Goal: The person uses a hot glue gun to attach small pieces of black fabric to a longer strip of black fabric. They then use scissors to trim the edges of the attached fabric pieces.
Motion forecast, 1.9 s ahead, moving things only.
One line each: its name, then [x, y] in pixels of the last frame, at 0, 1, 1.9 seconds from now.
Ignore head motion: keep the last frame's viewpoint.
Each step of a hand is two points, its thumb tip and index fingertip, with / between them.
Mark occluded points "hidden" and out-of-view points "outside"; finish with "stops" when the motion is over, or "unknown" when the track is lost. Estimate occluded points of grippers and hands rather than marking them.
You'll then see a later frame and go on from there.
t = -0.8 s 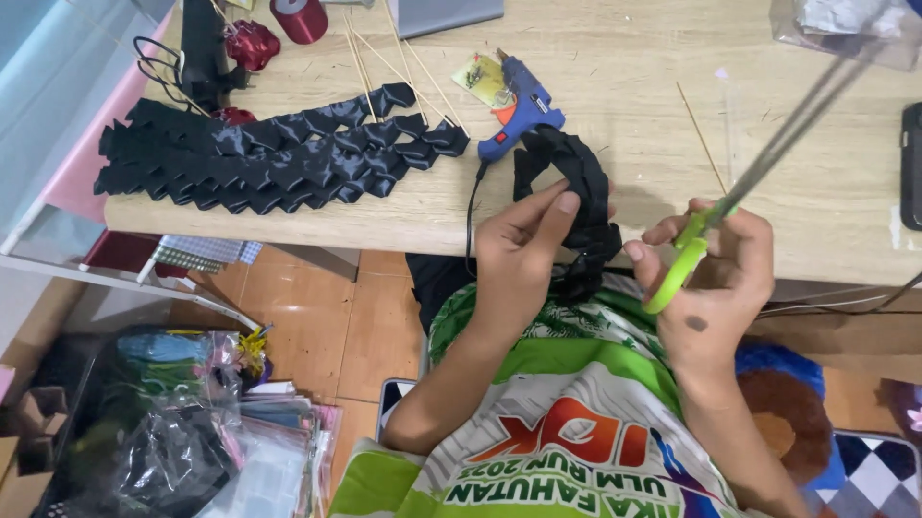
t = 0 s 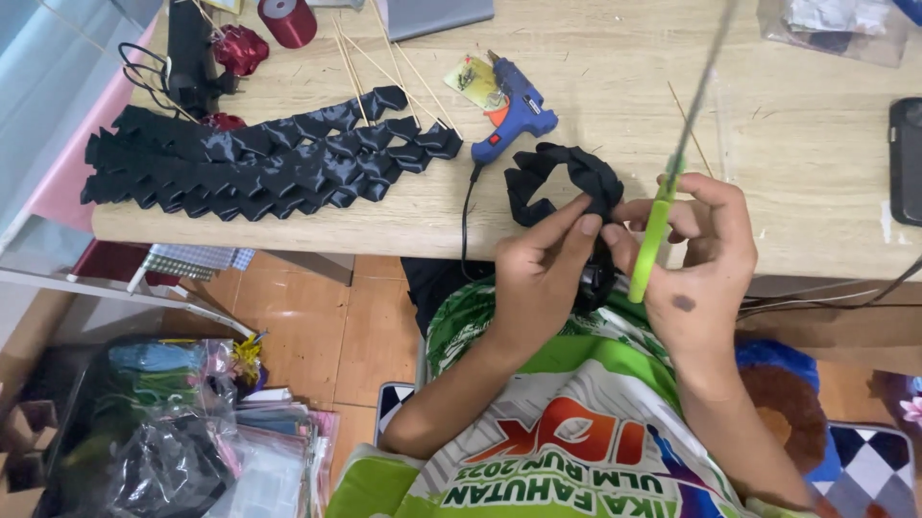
green-handled scissors: [671, 180] [878, 236] [718, 190]
black folded fabric strip: [591, 194] [588, 196] [620, 189]
left hand: [588, 226]/[589, 200] [598, 229]/[622, 202] [601, 147]/[631, 129]
right hand: [608, 229]/[672, 187] [812, 215]/[854, 190] [649, 258]/[673, 217]

